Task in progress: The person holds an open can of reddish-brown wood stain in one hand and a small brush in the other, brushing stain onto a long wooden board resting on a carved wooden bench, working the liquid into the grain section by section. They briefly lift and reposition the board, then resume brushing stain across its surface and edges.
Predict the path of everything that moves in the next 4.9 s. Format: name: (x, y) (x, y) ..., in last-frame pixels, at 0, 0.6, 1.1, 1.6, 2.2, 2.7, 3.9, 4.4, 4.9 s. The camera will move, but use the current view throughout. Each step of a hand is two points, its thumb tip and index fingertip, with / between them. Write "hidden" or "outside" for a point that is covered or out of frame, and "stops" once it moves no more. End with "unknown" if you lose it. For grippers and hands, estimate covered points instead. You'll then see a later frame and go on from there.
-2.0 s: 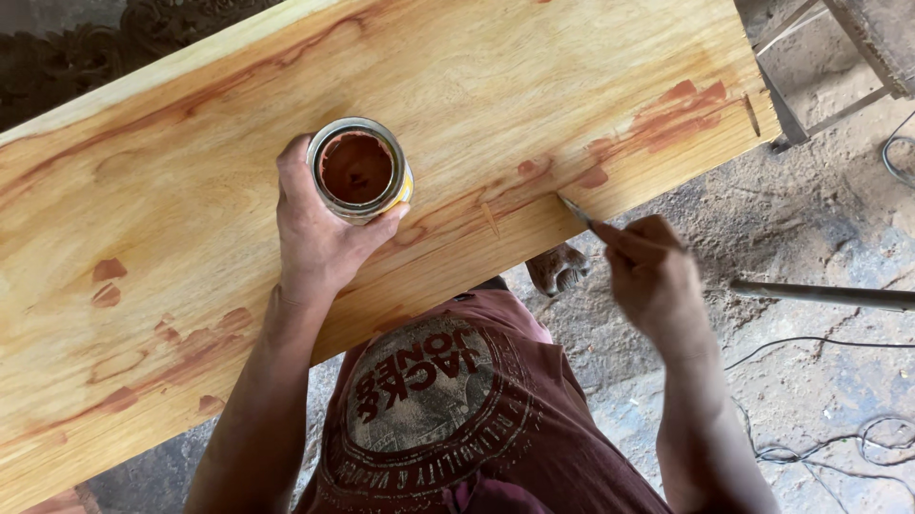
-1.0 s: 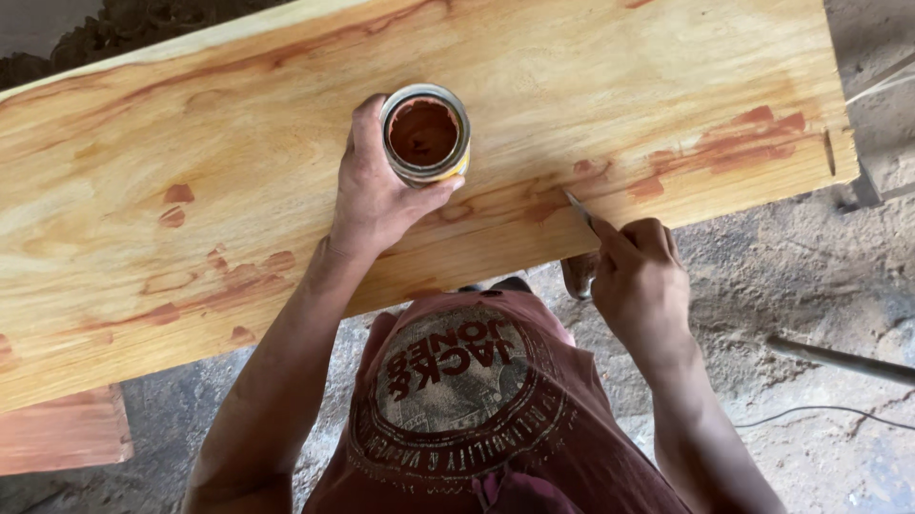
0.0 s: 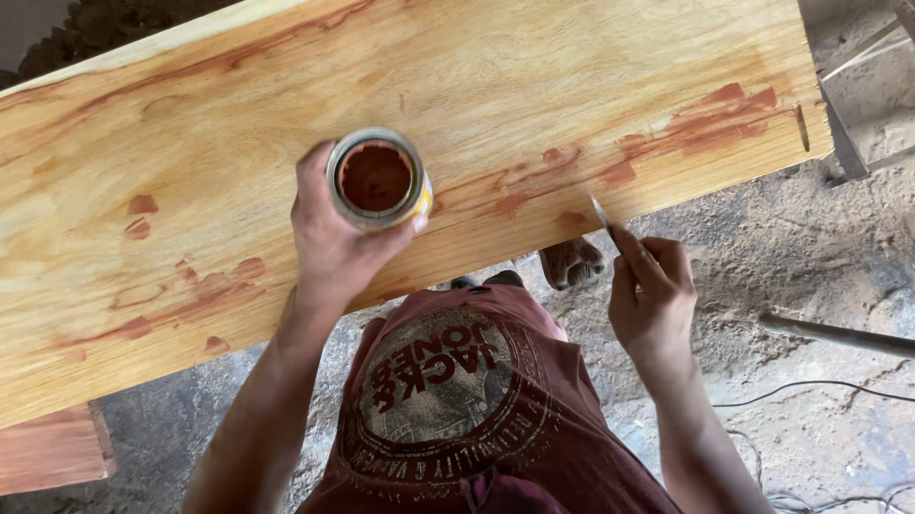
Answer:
small open can of reddish-brown stain: (377, 180) (419, 255) (419, 258) (415, 257) (419, 258) (416, 259) (197, 410) outside outside
narrow blade applicator with dark handle: (612, 228) (628, 271) (600, 243) (609, 241) (741, 198) (760, 192) (358, 216) (106, 365) (1, 415)
left hand: (424, 209)/(345, 143) (456, 283)/(390, 214) (455, 289)/(382, 215) (454, 290)/(387, 213) (453, 293)/(386, 214) (451, 292)/(384, 213) (255, 418)/(136, 407) outside outside
right hand: (627, 256)/(617, 234) (641, 288)/(629, 274) (632, 277)/(618, 257) (624, 281)/(606, 271) (751, 237)/(742, 219) (770, 205)/(758, 185) (380, 221)/(370, 210) (139, 360)/(104, 360) (28, 408)/(1, 406)

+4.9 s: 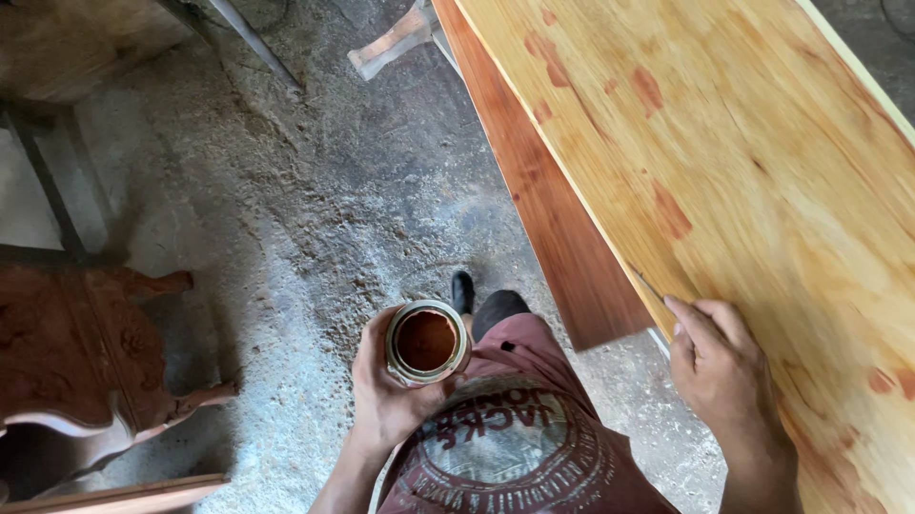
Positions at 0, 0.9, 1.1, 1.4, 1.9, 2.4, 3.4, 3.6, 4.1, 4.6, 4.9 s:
small open can of reddish-brown stain: (426, 343) (281, 147) (280, 90) (246, 23) outside outside outside outside outside outside hidden
narrow blade applicator with dark handle: (655, 291) (626, 108) (550, 96) (425, 38) outside outside outside outside outside outside hidden
left hand: (456, 379)/(404, 309) (308, 169)/(263, 121) (302, 113)/(261, 58) (251, 46)/outside outside outside outside outside outside outside outside
right hand: (679, 327)/(673, 299) (629, 142)/(628, 118) (574, 125)/(568, 101) (437, 73)/(437, 53) outside outside outside outside outside outside outside

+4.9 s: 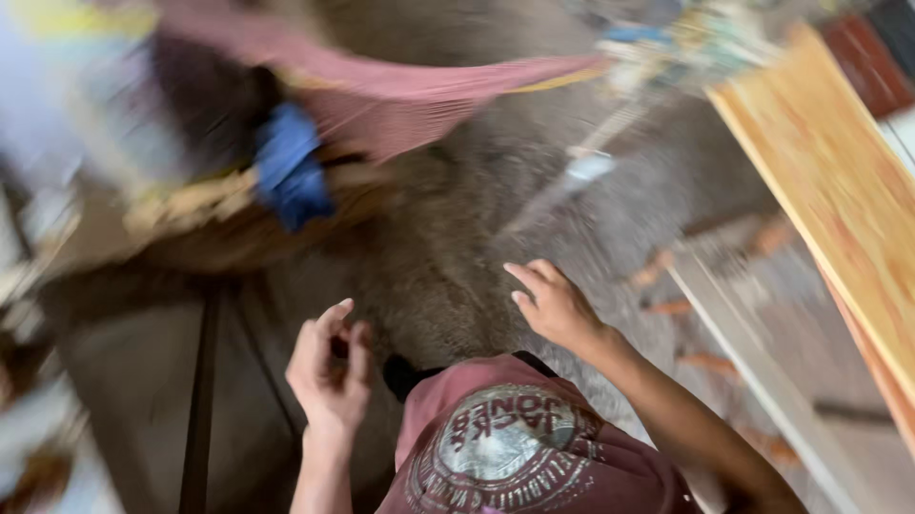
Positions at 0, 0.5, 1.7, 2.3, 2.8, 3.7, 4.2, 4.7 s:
long pale wooden board with red patches: (836, 200) (836, 200) (836, 200) (836, 200) (804, 321) (790, 311) (882, 314) outside
reddish-brown wooden board: (875, 364) (875, 364) (911, 441) (895, 447) outside stops
left hand: (361, 327)/(350, 318) (653, 382)/(671, 366) (903, 433)/(893, 427) (872, 429)/(855, 427) (884, 410)/(875, 410) (894, 401)/(882, 413) (912, 390)/(900, 395) outside
right hand: (516, 294)/(507, 264) (701, 407)/(700, 385) outside outside outside outside unknown

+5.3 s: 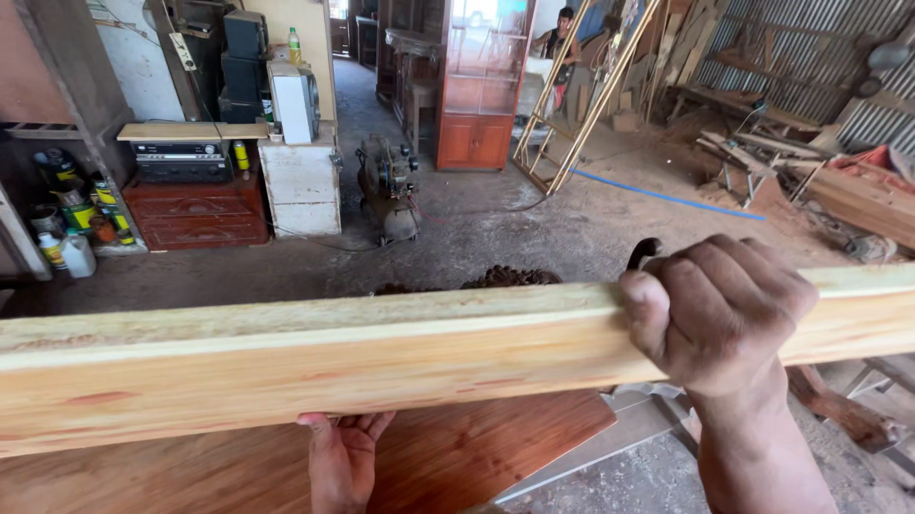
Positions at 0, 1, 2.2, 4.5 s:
long pale wooden board with red patches: (429, 354) (757, 490) outside hidden
left hand: (300, 409)/(340, 367) (529, 482)/(558, 389) outside unknown

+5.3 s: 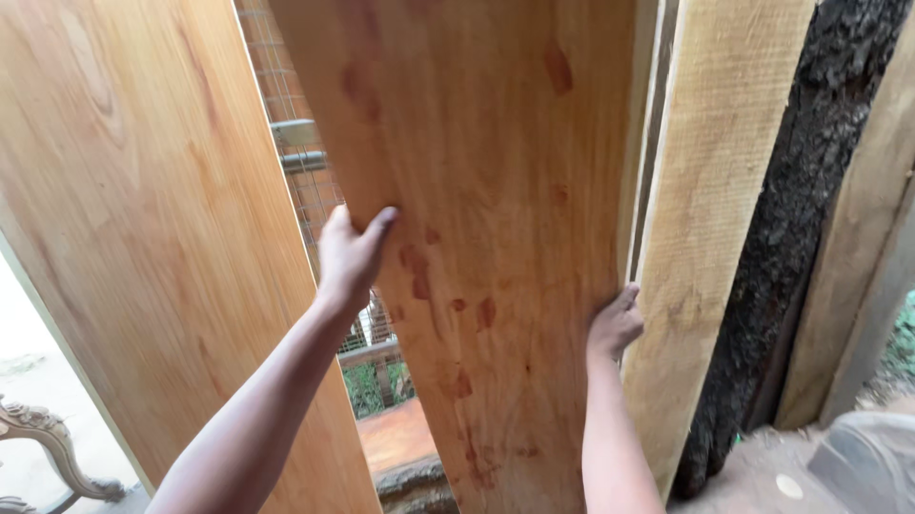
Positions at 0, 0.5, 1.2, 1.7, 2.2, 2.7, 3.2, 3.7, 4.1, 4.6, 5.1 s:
long pale wooden board with red patches: (493, 228) (579, 172) (358, 351) (358, 351) (358, 351) hidden hidden hidden hidden hidden hidden
left hand: (396, 203)/(387, 199) (518, 126)/(489, 133) (470, 232)/(441, 221) outside outside outside unknown
right hand: (646, 262)/(623, 277) (620, 224)/(659, 233) (548, 302)/(587, 292) outside outside outside unknown

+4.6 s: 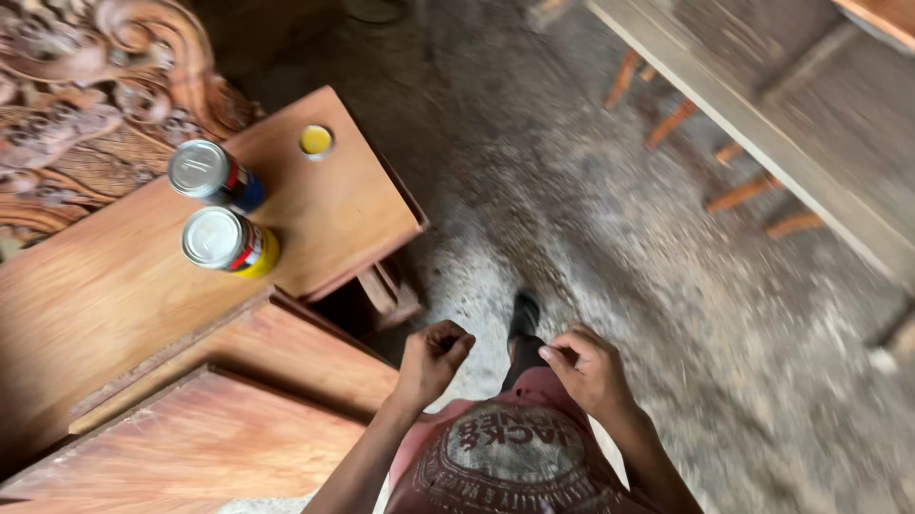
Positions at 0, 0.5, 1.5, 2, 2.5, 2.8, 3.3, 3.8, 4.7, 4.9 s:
left hand: (472, 330)/(466, 339) (438, 203)/(434, 209) outside outside outside outside outside outside outside outside
right hand: (540, 345)/(548, 344) (519, 142)/(520, 137) outside outside outside outside outside outside outside outside

